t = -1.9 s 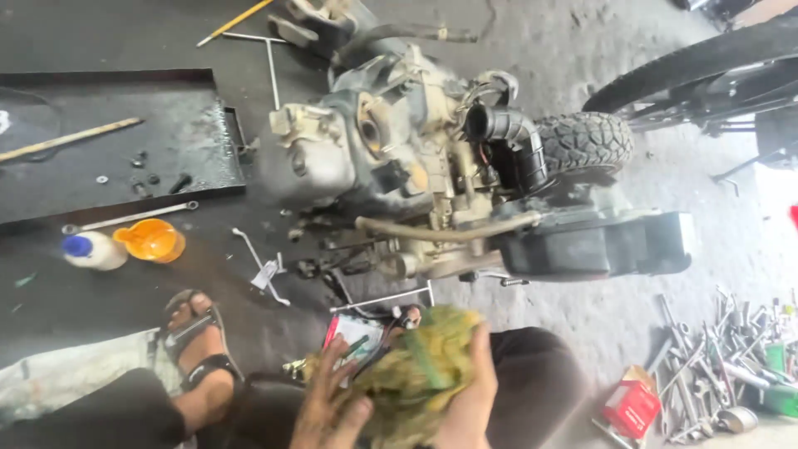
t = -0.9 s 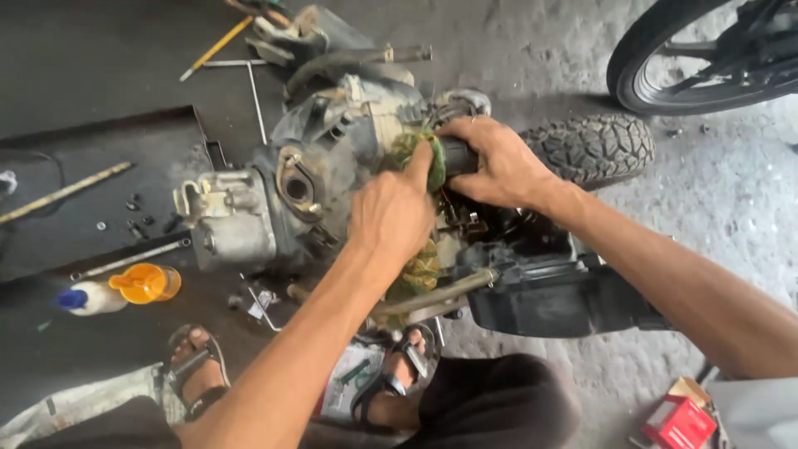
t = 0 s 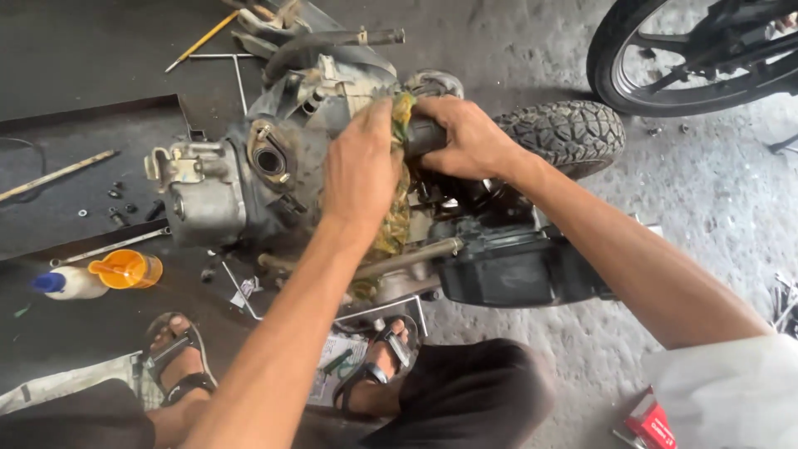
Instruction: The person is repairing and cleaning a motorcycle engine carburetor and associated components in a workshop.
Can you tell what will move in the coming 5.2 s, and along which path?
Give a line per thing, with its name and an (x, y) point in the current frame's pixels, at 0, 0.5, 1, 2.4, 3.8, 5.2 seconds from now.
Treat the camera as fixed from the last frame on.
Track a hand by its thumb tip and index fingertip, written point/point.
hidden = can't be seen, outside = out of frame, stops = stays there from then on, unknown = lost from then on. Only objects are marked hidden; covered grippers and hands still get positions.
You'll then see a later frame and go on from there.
yellow-green rag: (393, 206) (393, 197) (413, 248) (398, 207) (343, 365) (235, 279)
black rubber air intake hose: (429, 135) (422, 133) (415, 132) (402, 132) (370, 135) (370, 135)
left hand: (394, 137)/(392, 107) (392, 154)/(381, 158) (366, 224)/(356, 187) (360, 174)/(354, 160) (283, 414)/(290, 384) (197, 342)/(214, 300)
right hand: (425, 158)/(409, 108) (415, 158)/(403, 118) (413, 160)/(396, 115) (412, 156)/(390, 115) (363, 348)/(361, 334) (362, 249)/(377, 194)

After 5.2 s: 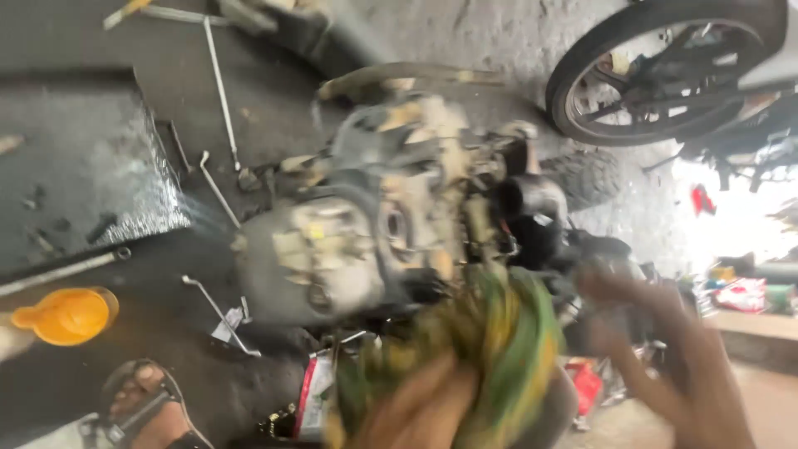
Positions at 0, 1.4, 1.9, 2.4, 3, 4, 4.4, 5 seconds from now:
yellow-green rag: (468, 362) hidden hidden (463, 263) (509, 316) (484, 313) (491, 300) (637, 344)
black rubber air intake hose: (536, 200) (531, 219) (543, 202) (603, 221) (645, 232) (678, 230) (700, 260) outside
right hand: (586, 319)/(588, 263) (528, 257)/(537, 181) (520, 242)/(531, 170) (564, 258)/(577, 192) (591, 259)/(593, 203) (594, 256)/(597, 202) (597, 266)/(602, 210) (711, 322)/(747, 234)

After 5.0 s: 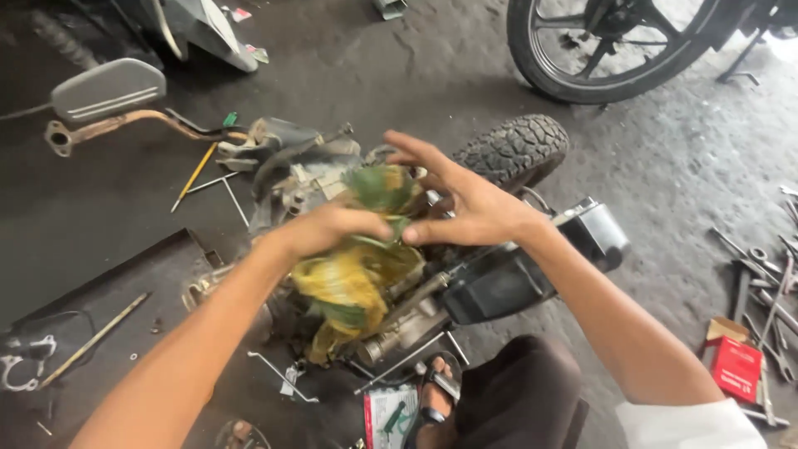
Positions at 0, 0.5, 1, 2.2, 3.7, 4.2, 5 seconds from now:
yellow-green rag: (355, 268) (356, 231) (354, 279) (351, 270) (379, 237) (473, 197) (343, 351)
black rubber air intake hose: (430, 200) (430, 200) (430, 200) (393, 191) (381, 181) (405, 148) (405, 148)
left hand: (377, 212)/(396, 206) (324, 206)/(336, 222) (349, 236)/(346, 216) (362, 262)/(365, 245) (358, 223)/(368, 214) (413, 190)/(457, 181) outside/(291, 408)
right hand: (417, 230)/(403, 152) (463, 210)/(439, 194) (419, 245)/(399, 202) (395, 229)/(367, 191) (388, 203)/(367, 171) (505, 184)/(476, 154) (332, 356)/(335, 346)

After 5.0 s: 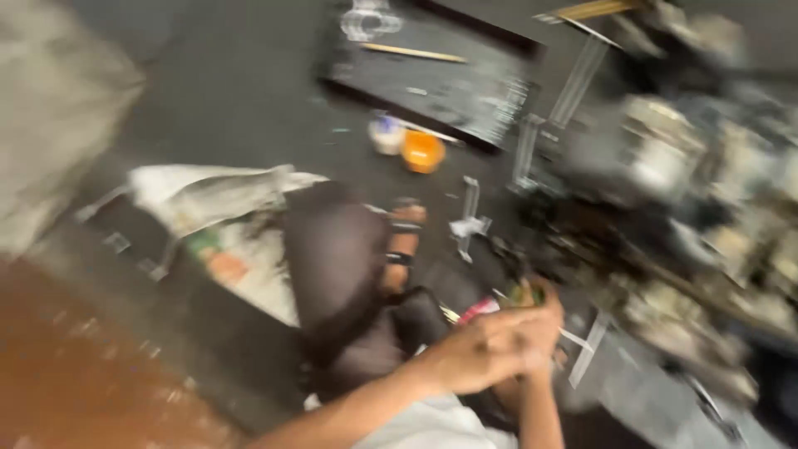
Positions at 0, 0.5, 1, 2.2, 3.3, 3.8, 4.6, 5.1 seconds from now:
yellow-green rag: (526, 294) (519, 375) (514, 354) (547, 236) (465, 324) stops
silver carburetor with intake manifold: hidden (284, 228) (300, 235) (571, 233) (765, 257) outside outside outside
left hand: (522, 342)/(531, 298) (267, 249)/(241, 228) (285, 255)/(279, 243) (530, 242)/(579, 191) (741, 244)/outside outside (786, 209)/outside (766, 226)/outside
right hand: (513, 284)/(514, 279) (506, 332)/(514, 329) (506, 329)/(502, 319) (586, 261)/(628, 251) outside outside outside outside

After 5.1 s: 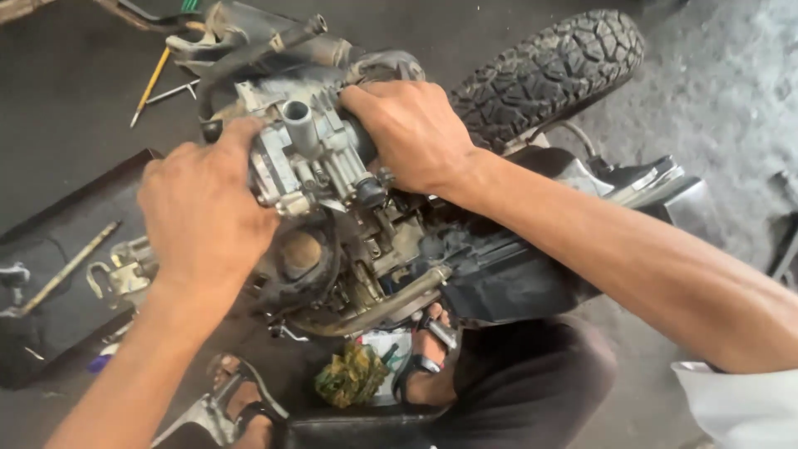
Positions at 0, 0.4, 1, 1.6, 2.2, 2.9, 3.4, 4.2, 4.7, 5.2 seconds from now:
silver carburetor with intake manifold: (312, 156) (311, 136) (274, 194) (213, 210) (213, 203) (197, 208) (190, 220) (169, 227) (175, 215) (201, 219)
black rubber air intake hose: (362, 135) (371, 113) (342, 140) (303, 178) (296, 167) (297, 154) (289, 159) (284, 147) (284, 146) (298, 159)
left hand: (271, 208)/(265, 132) (277, 201)/(247, 116) (269, 180)/(244, 105) (183, 246)/(154, 227) (180, 223)/(172, 195) (135, 228)/(163, 226) (101, 239)/(147, 200) (154, 295)/(107, 243) (195, 290)/(170, 258) (203, 291)/(153, 249)
right hand: (373, 157)/(361, 110) (365, 144)/(341, 99) (286, 292)/(162, 158) (270, 262)/(218, 185) (264, 263)/(220, 183) (264, 251)/(218, 174) (259, 261)/(210, 185) (249, 248)/(199, 175) (257, 240)/(206, 165) (270, 237)/(225, 160)

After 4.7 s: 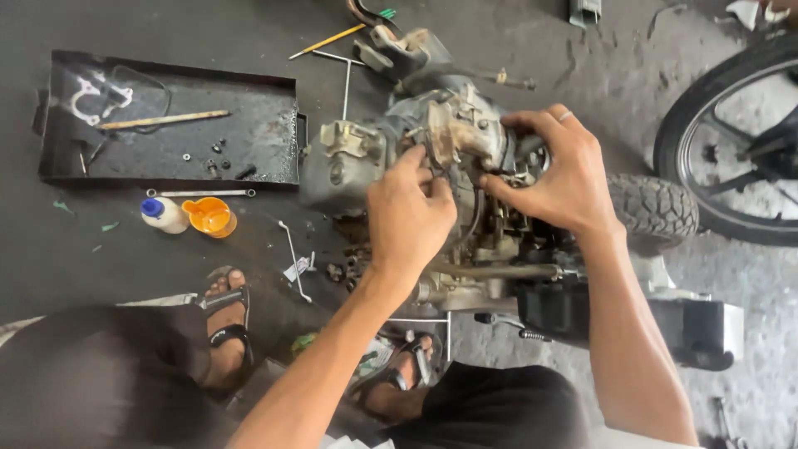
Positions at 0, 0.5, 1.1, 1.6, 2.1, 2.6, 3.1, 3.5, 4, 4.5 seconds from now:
left hand: (440, 179)/(435, 153) (444, 183)/(436, 141) (416, 151)/(430, 133) (398, 131)/(392, 146) (400, 110)/(408, 116) (390, 106)/(408, 115) (414, 134)/(411, 110) (409, 118)/(418, 95) (434, 146)/(440, 123) (430, 145)/(431, 141)
right hand: (491, 179)/(513, 121) (500, 182)/(522, 126) (494, 183)/(514, 124) (489, 178)/(508, 120) (480, 172)/(497, 116) (476, 171)/(494, 116) (473, 173)/(492, 117) (476, 171)/(495, 115) (491, 181)/(513, 125) (492, 180)/(510, 120)

